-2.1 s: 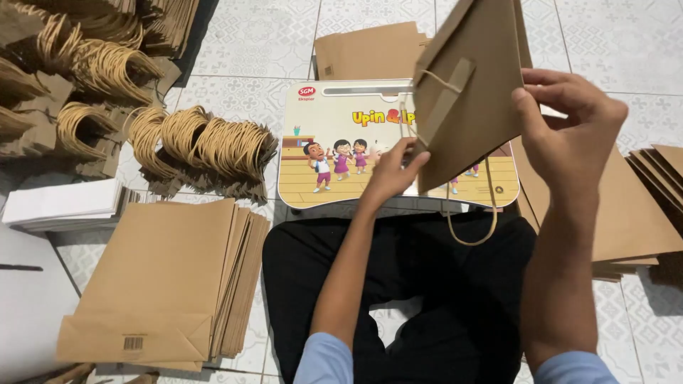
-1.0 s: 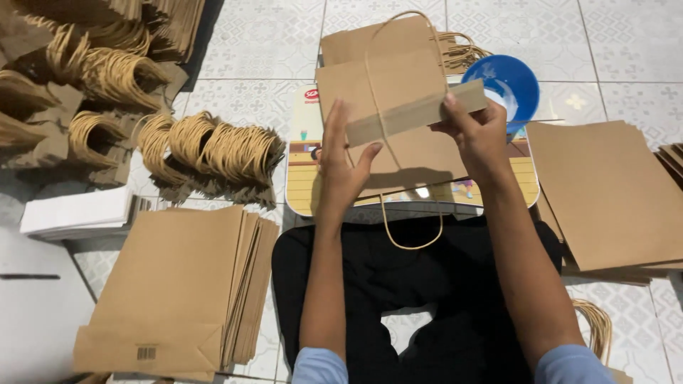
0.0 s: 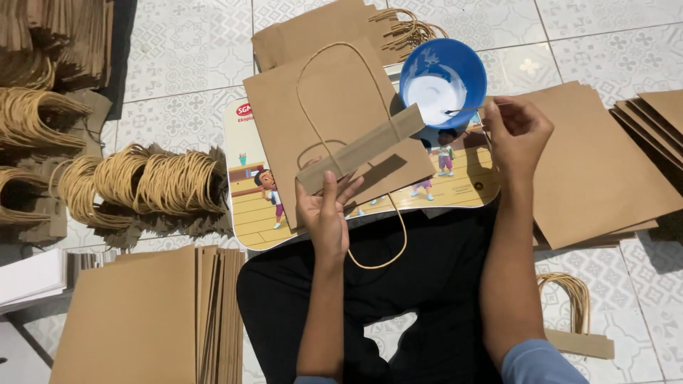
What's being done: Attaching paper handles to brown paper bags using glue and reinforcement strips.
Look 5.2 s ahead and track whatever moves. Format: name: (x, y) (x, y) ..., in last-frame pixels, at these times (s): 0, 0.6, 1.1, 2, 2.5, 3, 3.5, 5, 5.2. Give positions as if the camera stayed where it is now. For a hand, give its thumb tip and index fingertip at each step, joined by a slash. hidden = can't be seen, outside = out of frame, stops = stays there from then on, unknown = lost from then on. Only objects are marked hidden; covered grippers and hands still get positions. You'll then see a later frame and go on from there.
thin glue brush: (477, 110) (487, 98) (483, 104) (487, 96) (480, 104) (478, 104) (488, 90) stops
right hand: (491, 107)/(495, 101) (503, 98)/(506, 93) (503, 99)/(505, 96) (527, 92)/(524, 98) (498, 98)/(503, 97) (495, 100)/(501, 94) (503, 94)/(513, 87) (511, 91)/(519, 87) (512, 90)/(521, 87)

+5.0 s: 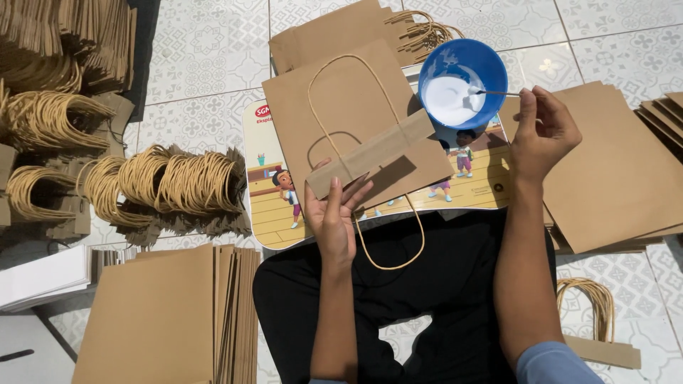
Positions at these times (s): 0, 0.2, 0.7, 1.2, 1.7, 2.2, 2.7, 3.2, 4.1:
right hand: (525, 93)/(533, 89) (526, 92)/(535, 89) (529, 90)/(539, 85) (518, 87)/(525, 83) (526, 87)/(532, 87) (526, 87)/(533, 88) (524, 89)/(529, 87) (517, 94)/(524, 87) (553, 90)/(558, 91)

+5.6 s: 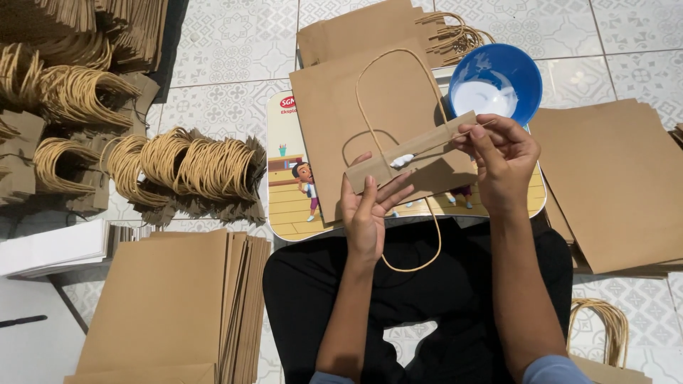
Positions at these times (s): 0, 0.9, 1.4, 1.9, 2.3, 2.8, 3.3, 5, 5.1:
twisted paper handle with reinforcement strip: (411, 151) (411, 154) (389, 150) (390, 148) (393, 151) (399, 153) stops
thin glue brush: (435, 147) (458, 137) (540, 102) (526, 107) (528, 113) (526, 109) (531, 103) hidden hidden
left hand: (369, 177)/(367, 156) (368, 180)/(369, 157) (351, 179)/(350, 159) (350, 179)/(350, 158) (353, 180)/(353, 160) (359, 180)/(359, 159) (358, 180)/(359, 160) (357, 178)/(351, 156) (357, 179)/(351, 157)
right hand: (478, 128)/(481, 117) (501, 124)/(510, 114) (576, 106)/(586, 104) (538, 116)/(541, 101) (561, 112)/(568, 108) (571, 110)/(573, 109) (560, 107)/(569, 107) unknown

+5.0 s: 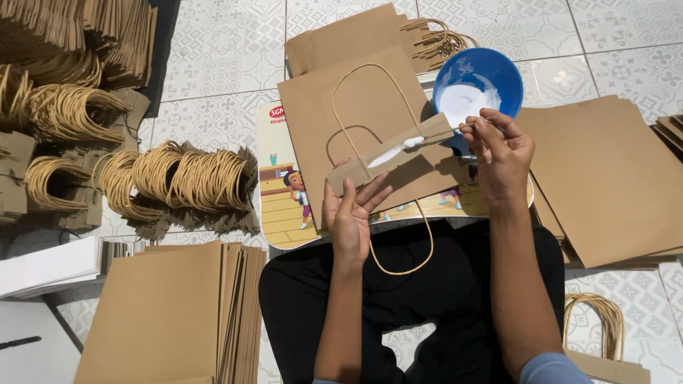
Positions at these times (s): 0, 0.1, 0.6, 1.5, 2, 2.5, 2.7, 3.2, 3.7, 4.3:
thin glue brush: hidden hidden hidden (454, 127) (460, 125) (464, 121) (462, 124) (464, 124) (462, 125) (469, 124)

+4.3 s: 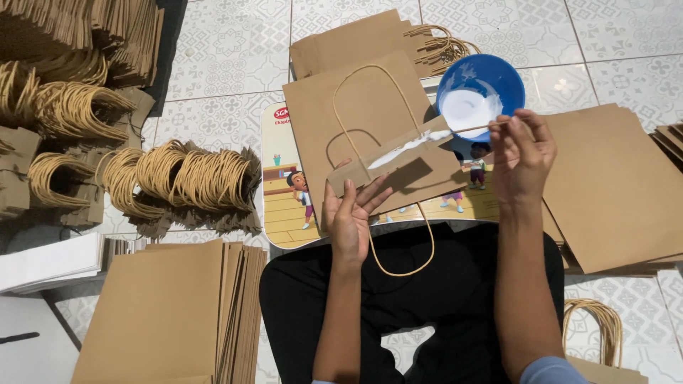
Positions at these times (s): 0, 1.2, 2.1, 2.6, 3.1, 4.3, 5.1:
thin glue brush: (473, 128) (406, 155) (412, 154) (507, 115) (493, 117) (422, 151) (429, 146)
right hand: (514, 119)/(519, 111) (438, 140)/(445, 135) (448, 136)/(454, 133) (538, 114)/(547, 114) (522, 117)/(529, 117) (464, 128)/(468, 125) (468, 127)/(474, 123)

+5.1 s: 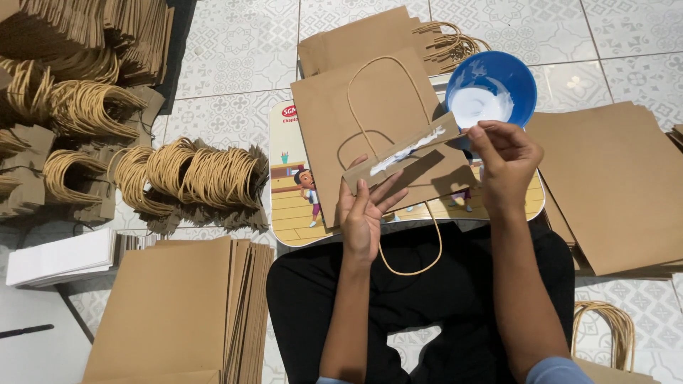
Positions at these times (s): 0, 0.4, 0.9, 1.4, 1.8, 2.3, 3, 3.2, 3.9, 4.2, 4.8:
thin glue brush: (438, 143) (424, 153) (460, 134) (452, 137) (458, 134) (470, 129) (479, 124) (478, 126) (476, 125) (484, 124) (466, 129)
right hand: (478, 124)/(484, 119) (456, 136)/(464, 130) (499, 123)/(507, 118) (488, 123)/(497, 119) (493, 121)/(502, 117) (508, 120)/(516, 114) (520, 117)/(527, 112) (520, 120)/(526, 114) (516, 119)/(524, 113) (525, 117)/(530, 112) (505, 117)/(514, 116)

